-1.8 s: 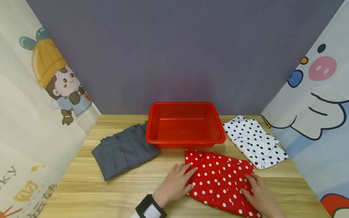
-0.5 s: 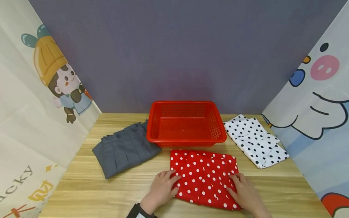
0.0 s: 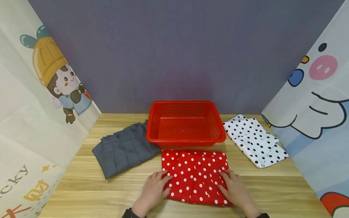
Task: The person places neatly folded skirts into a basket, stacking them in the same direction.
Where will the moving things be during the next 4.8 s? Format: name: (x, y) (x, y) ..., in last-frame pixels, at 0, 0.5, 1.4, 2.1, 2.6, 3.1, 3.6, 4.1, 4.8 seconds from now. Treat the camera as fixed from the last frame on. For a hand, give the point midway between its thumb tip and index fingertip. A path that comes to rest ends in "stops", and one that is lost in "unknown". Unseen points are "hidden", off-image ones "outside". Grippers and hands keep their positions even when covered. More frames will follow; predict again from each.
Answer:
red skirt with white polka dots: (195, 177) (188, 176) (188, 176) (188, 176) (188, 176) (188, 176) (187, 176) (187, 176) (188, 161)
left hand: (172, 184) (165, 185) (164, 172) (163, 173) (163, 173) (164, 173) (163, 172) (163, 173) (161, 159)
right hand: (221, 183) (214, 182) (214, 171) (216, 171) (215, 170) (214, 170) (213, 168) (216, 169) (216, 153)

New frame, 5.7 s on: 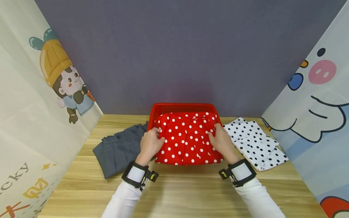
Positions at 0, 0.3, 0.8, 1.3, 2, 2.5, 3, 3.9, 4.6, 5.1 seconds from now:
red skirt with white polka dots: (187, 138) (185, 130) (184, 120) (184, 118) (184, 122) (184, 124) (184, 126) (185, 129) stops
left hand: (163, 135) (162, 127) (164, 116) (164, 116) (165, 122) (167, 123) (168, 124) (169, 124) (167, 128) (162, 137)
right hand: (214, 131) (212, 123) (210, 112) (209, 110) (206, 117) (205, 122) (201, 124) (201, 123) (203, 128) (210, 139)

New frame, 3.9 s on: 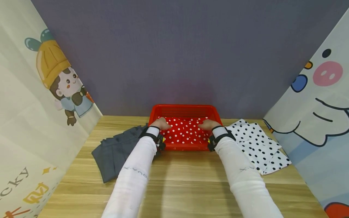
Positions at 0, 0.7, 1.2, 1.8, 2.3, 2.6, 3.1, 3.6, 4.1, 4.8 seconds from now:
gray pleated skirt: (123, 152) (123, 152) (123, 152) (123, 152) (123, 152) (124, 153) (124, 154) (122, 161) (124, 170) (131, 182)
left hand: (169, 126) (167, 131) (161, 140) (151, 161) (139, 160) (131, 155) (128, 157) (124, 166) (124, 176) (131, 190)
right hand: (201, 125) (204, 130) (211, 142) (210, 163) (201, 169) (195, 170) (185, 172) (181, 177) (178, 177) (164, 184)

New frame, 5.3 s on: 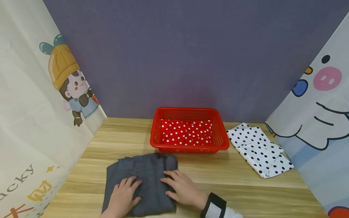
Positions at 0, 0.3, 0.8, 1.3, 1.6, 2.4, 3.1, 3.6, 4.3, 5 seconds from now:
gray pleated skirt: (142, 185) (149, 186) (158, 185) (169, 185) (174, 185) (187, 185) stops
left hand: (142, 194) (150, 194) (158, 193) (156, 187) (155, 186) (168, 188) (169, 181) (166, 175) stops
right hand: (164, 189) (163, 192) (170, 194) (182, 193) (189, 193) (201, 191) (206, 180) (215, 177) (214, 178) (210, 177)

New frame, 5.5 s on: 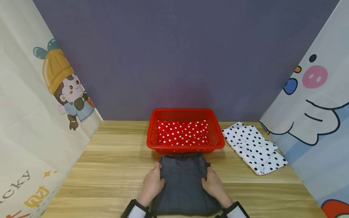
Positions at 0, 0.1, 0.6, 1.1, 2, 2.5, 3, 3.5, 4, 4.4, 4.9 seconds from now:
gray pleated skirt: (184, 184) (184, 185) (185, 184) (187, 178) (183, 145) (183, 129) (182, 122) (182, 123) (183, 126) (182, 128) (183, 130)
left hand: (162, 176) (163, 176) (163, 177) (162, 172) (159, 137) (161, 120) (163, 113) (164, 115) (165, 118) (165, 121) (166, 123)
right hand: (208, 175) (208, 175) (212, 179) (214, 173) (209, 139) (206, 122) (204, 114) (202, 116) (202, 120) (201, 123) (201, 126)

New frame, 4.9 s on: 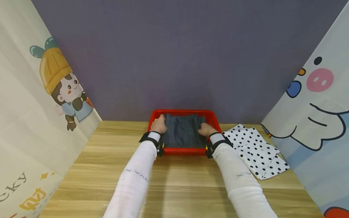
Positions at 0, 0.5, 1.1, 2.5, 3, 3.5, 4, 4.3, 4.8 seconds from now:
white skirt with black polka dots: (255, 151) (255, 151) (255, 151) (255, 151) (255, 151) (256, 152) (257, 153) (258, 158) (258, 168)
left hand: (166, 124) (167, 131) (169, 131) (158, 167) (159, 173) (164, 175) (172, 176) (175, 178) (178, 180)
right hand: (202, 128) (202, 132) (203, 130) (224, 161) (237, 156) (240, 149) (241, 152) (242, 159) (245, 170)

